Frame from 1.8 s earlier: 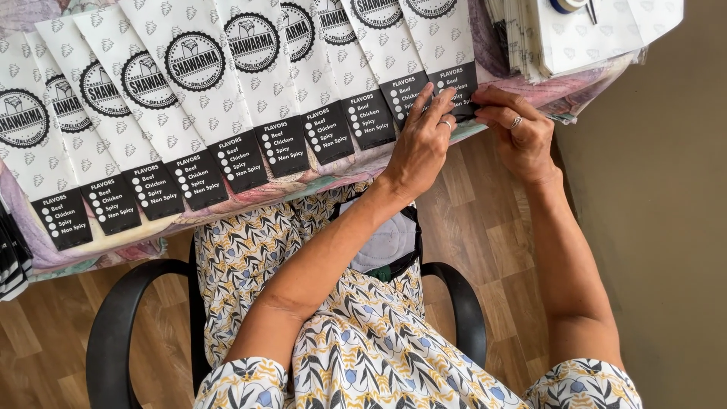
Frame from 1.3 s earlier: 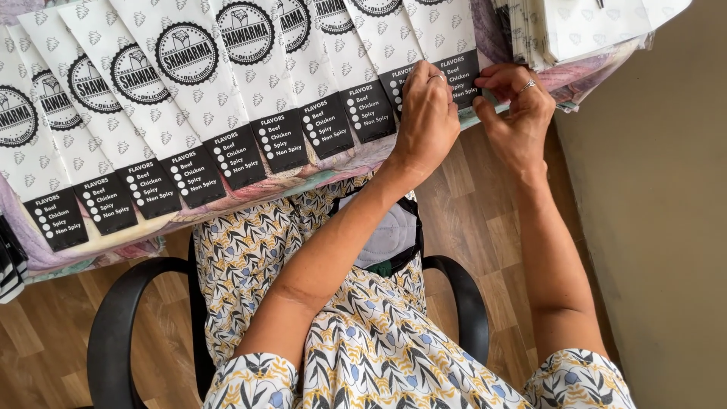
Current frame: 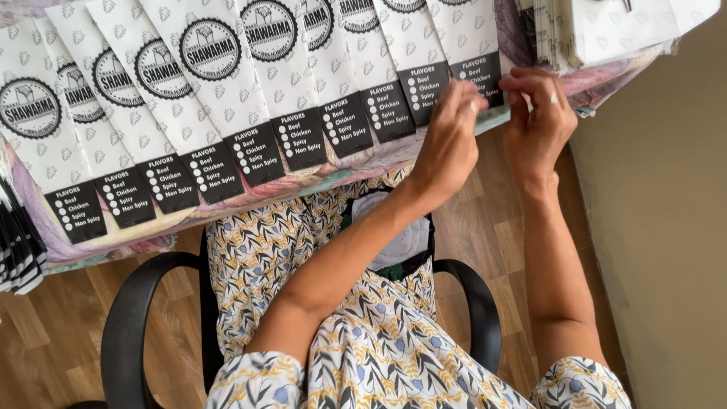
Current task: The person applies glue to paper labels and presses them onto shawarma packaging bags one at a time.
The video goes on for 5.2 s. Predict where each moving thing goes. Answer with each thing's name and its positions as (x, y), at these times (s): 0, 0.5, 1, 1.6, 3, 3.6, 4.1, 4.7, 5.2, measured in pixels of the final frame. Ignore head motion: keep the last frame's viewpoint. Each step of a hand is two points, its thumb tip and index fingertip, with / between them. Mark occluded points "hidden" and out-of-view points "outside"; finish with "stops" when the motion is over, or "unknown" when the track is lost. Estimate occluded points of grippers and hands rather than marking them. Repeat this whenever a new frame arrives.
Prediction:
white and black shawarma bag: (411, 23) (409, 28) (413, 31) (413, 31) (414, 38) stops
left hand: (469, 118)/(482, 110) (427, 137)/(431, 117) (428, 129)/(426, 134) (424, 131)/(423, 120) (388, 149)/(388, 138) (391, 151)/(388, 143) (389, 137)/(385, 143) (380, 141)/(380, 138) (382, 137)/(384, 129)
right hand: (515, 90)/(506, 88) (446, 124)/(445, 116) (451, 115)/(455, 120) (446, 103)/(454, 104) (406, 138)/(406, 132) (404, 141)/(404, 136) (400, 130)/(410, 133) (399, 119)/(403, 121) (392, 122)/(398, 120)

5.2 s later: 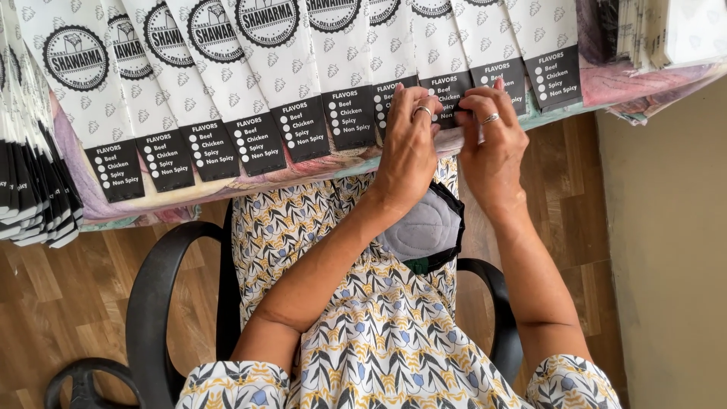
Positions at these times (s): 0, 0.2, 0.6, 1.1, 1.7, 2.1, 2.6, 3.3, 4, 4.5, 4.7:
left hand: (435, 123)/(439, 114) (435, 128)/(442, 118) (395, 145)/(398, 130) (395, 150)/(395, 146) (393, 138)/(383, 134) (395, 129)/(390, 123) (388, 137)/(395, 120) (354, 155)/(350, 136) (356, 145)/(352, 150) (348, 144)/(341, 142) (360, 137)/(348, 130)
right hand: (452, 107)/(460, 105) (466, 105)/(462, 104) (427, 131)/(419, 124) (419, 139)/(417, 139) (401, 123)/(413, 118) (406, 120)/(413, 116) (408, 119)/(409, 114) (367, 147)/(363, 131) (369, 137)/(377, 143) (366, 132)/(375, 127) (368, 131)/(373, 127)

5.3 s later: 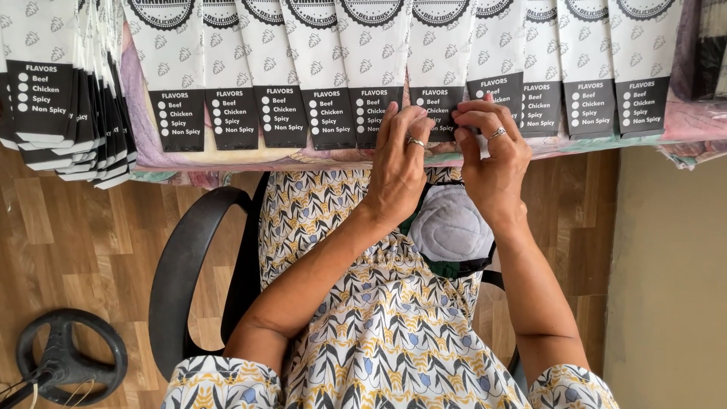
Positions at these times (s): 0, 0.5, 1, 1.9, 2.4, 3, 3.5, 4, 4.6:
white and black shawarma bag: (440, 38) (451, 28) stops
white and black shawarma bag: (374, 38) (377, 41) (391, 45) (389, 46) (390, 45) (392, 41) (396, 34) stops
white and black shawarma bag: (318, 41) (318, 41) (318, 41) (318, 41) (318, 41) (318, 41) (333, 49) stops
left hand: (419, 143)/(431, 124) (368, 152)/(373, 138) (385, 157)/(386, 149) (373, 139)/(378, 131) (377, 138)/(382, 121) (344, 156)/(356, 142) (338, 159)/(340, 150) (341, 143)/(336, 148) (342, 139)/(324, 119)
right hand: (457, 124)/(456, 122) (428, 132)/(418, 114) (410, 154)/(410, 149) (406, 132)/(410, 128) (395, 134)/(404, 123) (419, 133)/(393, 118) (361, 158)/(357, 150) (362, 140)/(365, 147) (357, 134)/(358, 131)

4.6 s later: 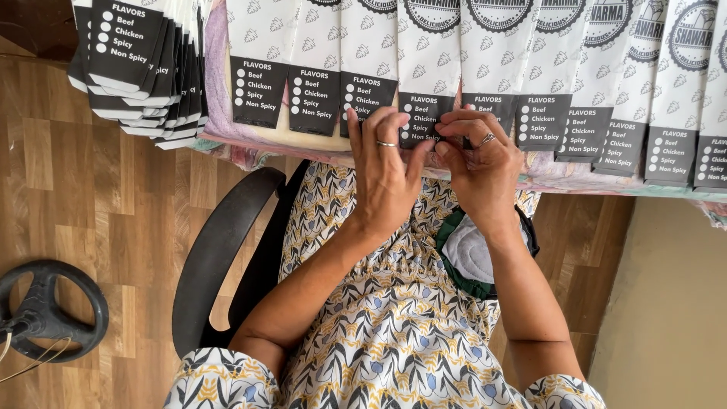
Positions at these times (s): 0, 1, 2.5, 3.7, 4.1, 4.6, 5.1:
white and black shawarma bag: (317, 27) (317, 27) (317, 27) (318, 28) (320, 30) (317, 36) (312, 41)
left hand: (415, 138)/(406, 116) (351, 143)/(360, 125) (358, 125)/(355, 121) (311, 130)/(315, 108) (314, 138)/(309, 114) (308, 135)/(302, 137) (302, 129)/(288, 113)
right hand: (437, 137)/(442, 135) (455, 132)/(441, 118) (383, 135)/(389, 128) (405, 127)/(389, 107) (326, 142)/(326, 128) (330, 135)/(332, 139) (321, 126)/(324, 114)

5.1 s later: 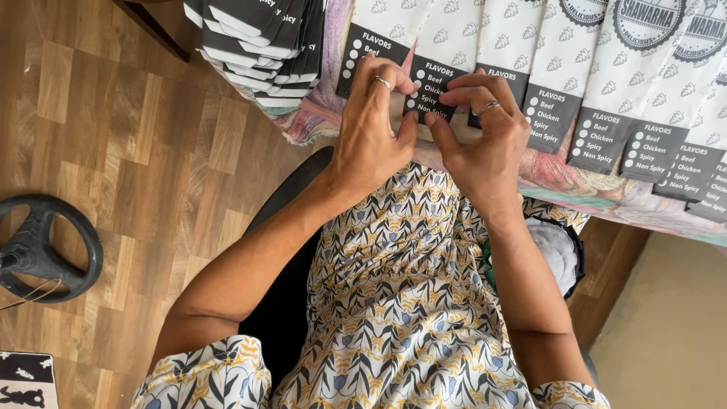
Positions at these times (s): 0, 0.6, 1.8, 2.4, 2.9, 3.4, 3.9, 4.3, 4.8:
white and black shawarma bag: (452, 23) (453, 18) (466, 8) stops
white and black shawarma bag: (390, 10) (390, 10) outside outside (412, 1) (413, 6) outside outside outside
left hand: (406, 114)/(406, 95) (406, 102)/(411, 74) (368, 112)/(389, 82) (367, 106)/(375, 86) (364, 104)/(364, 100) (370, 93)/(364, 84) (371, 87)/(369, 64) (357, 82)/(351, 50) (376, 93)/(351, 62)
right hand: (431, 116)/(444, 104) (448, 119)/(443, 105) (463, 117)/(463, 94) (396, 115)/(402, 102) (399, 113)/(399, 109) (402, 101)/(407, 106) (400, 100)/(405, 92) (403, 98)/(407, 92) (394, 106)/(405, 105)

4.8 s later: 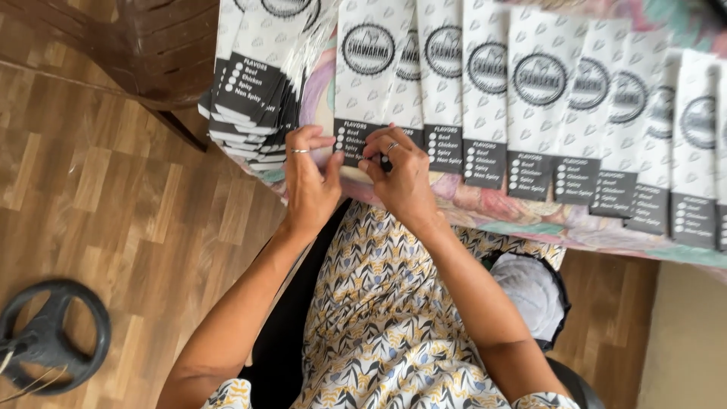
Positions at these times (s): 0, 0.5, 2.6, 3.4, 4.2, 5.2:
white and black shawarma bag: hidden outside outside (671, 143) hidden hidden
white and black shawarma bag: (537, 105) (537, 105) (537, 105) (541, 114) (549, 140) (567, 145)
white and black shawarma bag: (486, 97) (486, 97) (486, 97) (501, 110) hidden hidden
left hand: (343, 153)/(321, 132) (339, 155)/(325, 136) (455, 113)/(424, 73) (517, 106)/(474, 61) (529, 160)/(503, 99) (557, 149)/(518, 119)

